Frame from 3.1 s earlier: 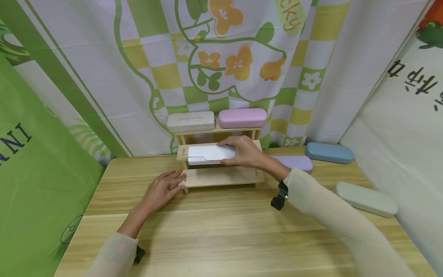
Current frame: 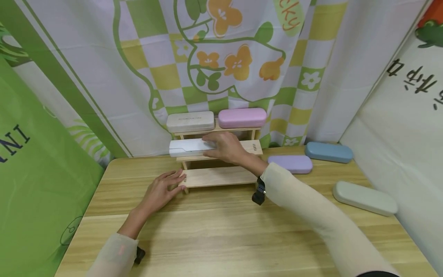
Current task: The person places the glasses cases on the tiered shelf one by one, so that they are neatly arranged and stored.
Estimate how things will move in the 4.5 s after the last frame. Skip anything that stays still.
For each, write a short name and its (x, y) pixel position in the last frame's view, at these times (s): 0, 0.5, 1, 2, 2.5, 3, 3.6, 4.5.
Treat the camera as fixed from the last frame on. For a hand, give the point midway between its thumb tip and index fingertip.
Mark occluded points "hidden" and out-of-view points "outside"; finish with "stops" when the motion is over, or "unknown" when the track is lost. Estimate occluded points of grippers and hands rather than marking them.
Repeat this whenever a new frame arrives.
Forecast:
right hand: (206, 147) (215, 148) (232, 151) (267, 154) (279, 157) (288, 160) (293, 162) (293, 164)

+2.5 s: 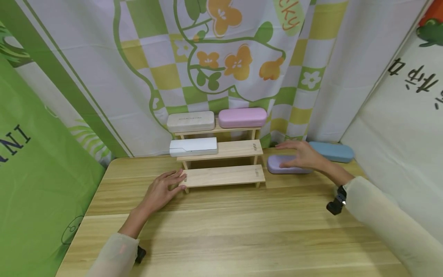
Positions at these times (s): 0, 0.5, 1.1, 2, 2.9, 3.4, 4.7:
lavender glasses case: (289, 164) (289, 164) (289, 164) (289, 164) (291, 160) (291, 153) (270, 144)
right hand: (279, 157) (288, 160) (293, 162) (294, 164) (296, 159) (297, 153) (277, 144)

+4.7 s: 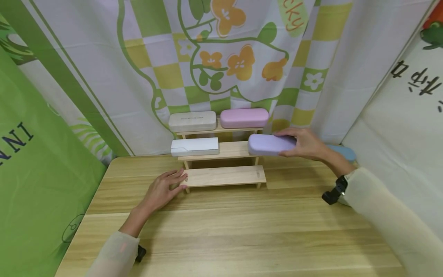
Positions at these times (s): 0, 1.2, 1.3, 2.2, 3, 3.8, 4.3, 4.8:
lavender glasses case: (272, 145) (252, 144) (252, 144) (246, 145) stops
right hand: (279, 145) (259, 144) (258, 144) (253, 145) (253, 146) (264, 146) (280, 151) (298, 160)

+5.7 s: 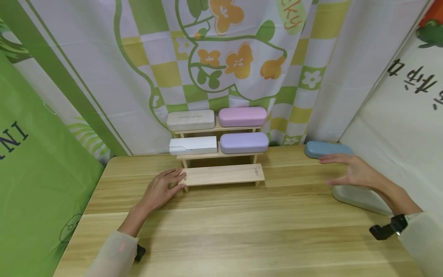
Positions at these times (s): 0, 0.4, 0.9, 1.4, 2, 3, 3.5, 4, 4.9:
pale gray-green glasses case: (362, 198) (362, 198) (362, 198) (360, 196) (362, 196) (361, 197) (351, 192) (335, 189) (305, 186)
right hand: (323, 172) (334, 179) (344, 187) (352, 190) (359, 192) (359, 192) (351, 189) (335, 185) (306, 183)

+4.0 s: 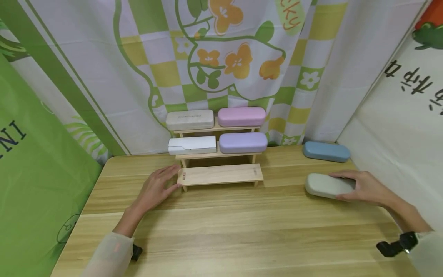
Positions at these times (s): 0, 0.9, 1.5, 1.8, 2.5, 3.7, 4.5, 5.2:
pale gray-green glasses case: (334, 187) (305, 183) (292, 181) (283, 181) (261, 175) (230, 172) (210, 172) (200, 174)
right hand: (333, 185) (305, 183) (291, 180) (283, 180) (262, 174) (232, 171) (212, 172) (202, 173)

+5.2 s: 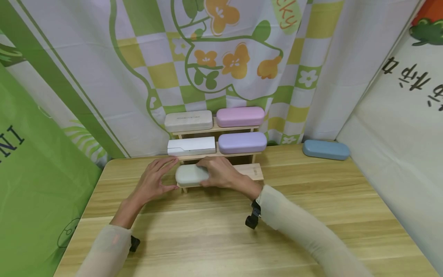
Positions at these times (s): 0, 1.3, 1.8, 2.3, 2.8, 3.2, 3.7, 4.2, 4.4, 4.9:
right hand: (202, 174) (197, 174) (204, 175) (220, 171) (237, 164) (248, 162) (268, 154) (286, 149) (292, 148) (307, 148)

